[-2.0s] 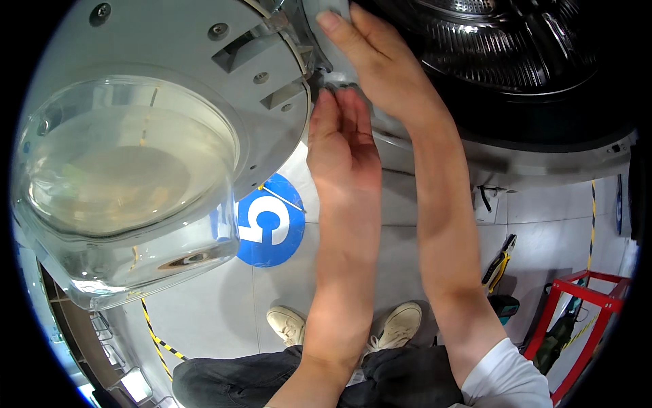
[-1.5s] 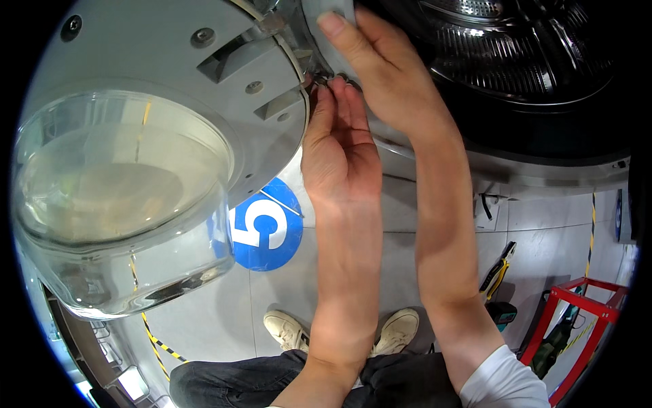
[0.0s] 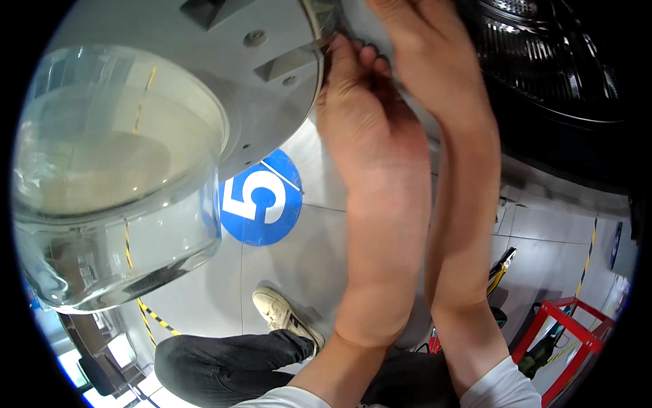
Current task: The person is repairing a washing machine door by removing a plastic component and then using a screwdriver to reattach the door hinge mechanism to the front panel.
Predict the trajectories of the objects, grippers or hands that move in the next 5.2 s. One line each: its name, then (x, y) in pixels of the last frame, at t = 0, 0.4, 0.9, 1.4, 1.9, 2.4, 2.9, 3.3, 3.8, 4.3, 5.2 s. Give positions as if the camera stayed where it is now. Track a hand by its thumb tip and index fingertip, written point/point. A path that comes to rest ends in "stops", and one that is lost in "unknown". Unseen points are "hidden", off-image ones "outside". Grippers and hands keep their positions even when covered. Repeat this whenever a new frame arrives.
left hand: (318, 50)/(344, 33) (329, 50)/(341, 48) (330, 53)/(335, 47) (328, 52)/(336, 45) (324, 55)/(330, 48) (323, 54)/(331, 48) (328, 55)/(333, 48) (325, 58)/(339, 46) (326, 54)/(329, 47) (322, 53)/(328, 45) (358, 154)/(373, 165)
right hand: outside/(377, 17) outside/(385, 45) outside/(380, 30) (373, 4)/(379, 40) outside/(379, 35) (381, 1)/(375, 30) (379, 0)/(370, 16) (391, 1)/(374, 9) outside/(378, 20) outside/(372, 20) outside/(355, 26)

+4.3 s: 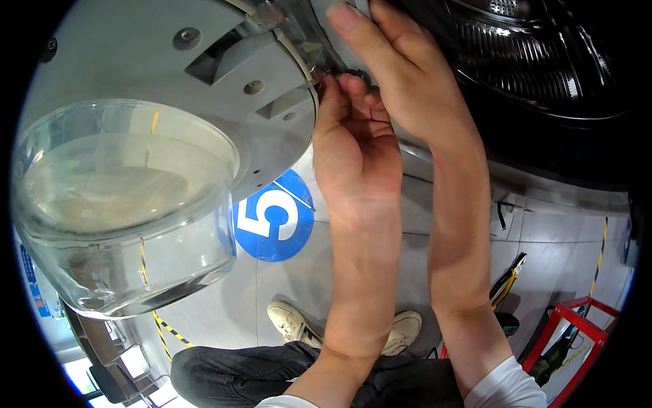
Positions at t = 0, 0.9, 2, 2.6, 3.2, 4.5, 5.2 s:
yellow and black screwdriver: (277, 184) (277, 184) (277, 184) (277, 184) (300, 321) (326, 246) (316, 245)
small metal screw: (323, 74) (334, 76) stops
left hand: (323, 80)/(328, 72) (364, 171)/(379, 181) (300, 271)/(294, 270) (288, 257)/(283, 238) (279, 337)/(287, 322) (315, 293)/(326, 273) (333, 307)/(303, 277)
right hand: (371, 31)/(364, 48) (335, 25)/(351, 52) (317, 232)/(317, 218) (312, 203)/(316, 202) (379, 212)/(357, 223) (331, 110)/(302, 123) (316, 124)/(308, 148)

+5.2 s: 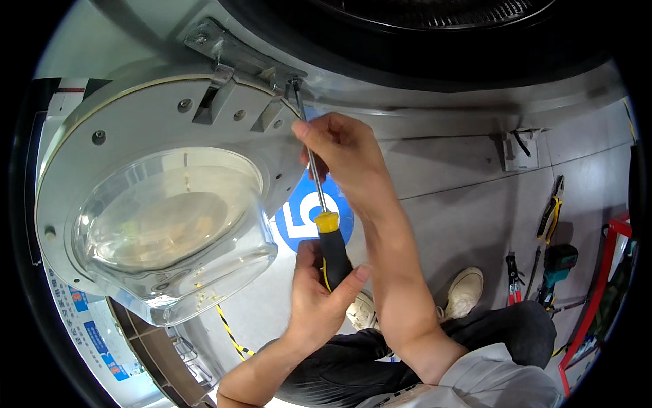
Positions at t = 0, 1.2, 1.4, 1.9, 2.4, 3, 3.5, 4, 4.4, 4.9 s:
left hand: (367, 269)/(338, 252) (318, 245)/(352, 237) (335, 246)/(341, 232) (333, 237)/(336, 234) (331, 240)/(331, 225) (335, 235)/(326, 229) (338, 233)/(332, 229) stops
right hand: (299, 124)/(304, 144) (303, 115)/(297, 143) (302, 117)/(297, 143) (292, 127)/(292, 148) (291, 123)/(295, 137) (317, 84)/(311, 94) (341, 59)/(328, 56) (299, 38)/(307, 56) (263, 62)/(312, 80) (265, 64)/(315, 82)

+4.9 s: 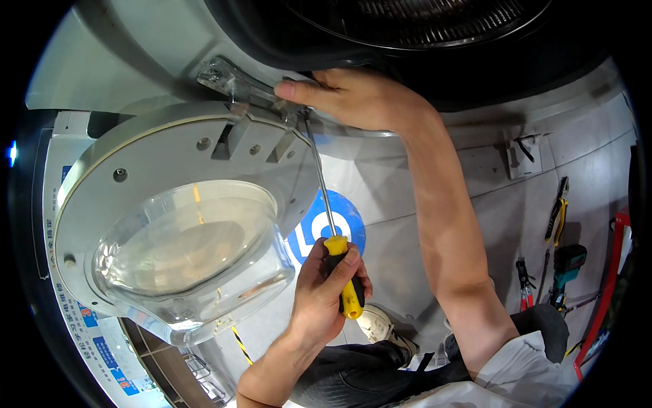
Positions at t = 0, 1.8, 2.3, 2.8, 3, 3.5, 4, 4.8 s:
left hand: (353, 251)/(350, 249) (347, 242)/(345, 244) (348, 241)/(349, 242) (342, 239)/(345, 243) (336, 240)/(339, 243) (352, 240)/(353, 240) (362, 237)/(359, 242) (362, 250)/(359, 255)
right hand: (276, 96)/(324, 109) (369, 130)/(365, 80) (378, 118)/(368, 101) (419, 149)/(404, 148) (422, 148)/(407, 144) (418, 152)/(402, 156) (357, 136)/(349, 129) (356, 68)/(364, 74)

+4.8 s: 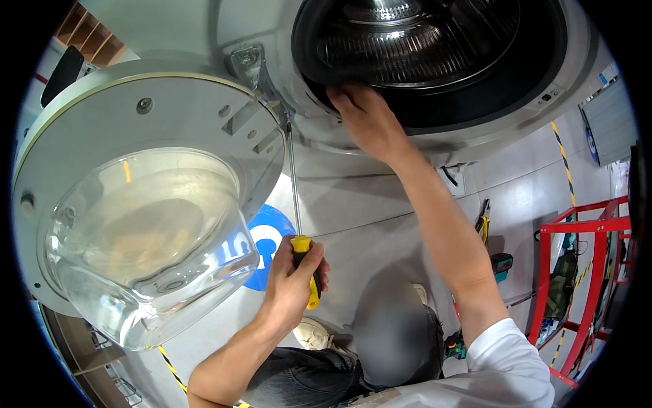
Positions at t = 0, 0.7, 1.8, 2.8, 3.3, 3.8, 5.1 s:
yellow and black screwdriver: (301, 236) (304, 252) (323, 259) (324, 256) (318, 270) (304, 290) (339, 277)
left hand: (319, 244)/(313, 252) (323, 264)/(318, 267) (336, 273)/(331, 275) (340, 272)/(335, 271) (332, 288)/(325, 289) (313, 304)/(305, 304) (344, 298)/(337, 297)
right hand: (334, 90)/(334, 97) (328, 112)/(337, 117) (337, 126)/(339, 121) (346, 142)/(356, 134) (384, 172)/(387, 183) (341, 199)/(341, 185) (431, 227)/(433, 217)

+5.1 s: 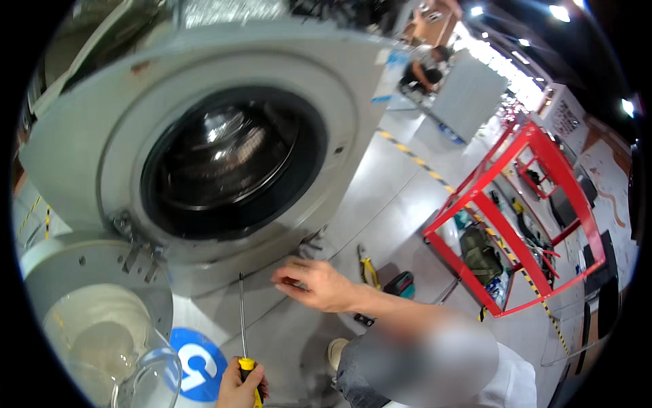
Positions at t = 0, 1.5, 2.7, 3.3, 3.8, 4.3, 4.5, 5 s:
yellow and black screwdriver: (246, 356) (323, 340) (286, 323) (278, 323) (276, 330) (269, 336) (271, 337) (278, 337)
left hand: (257, 369)/(254, 372) (336, 361)/(326, 362) (298, 327)/(293, 334) (290, 324)/(287, 334) (291, 332)/(285, 342) (285, 338)/(278, 346) (286, 339)/(280, 347) (292, 339)/(283, 349)
right hand: (283, 292)/(281, 285) (391, 261)/(412, 225) (273, 307)/(267, 296) (180, 245)/(182, 218) (172, 238)/(179, 201) (173, 240)/(180, 207) stops

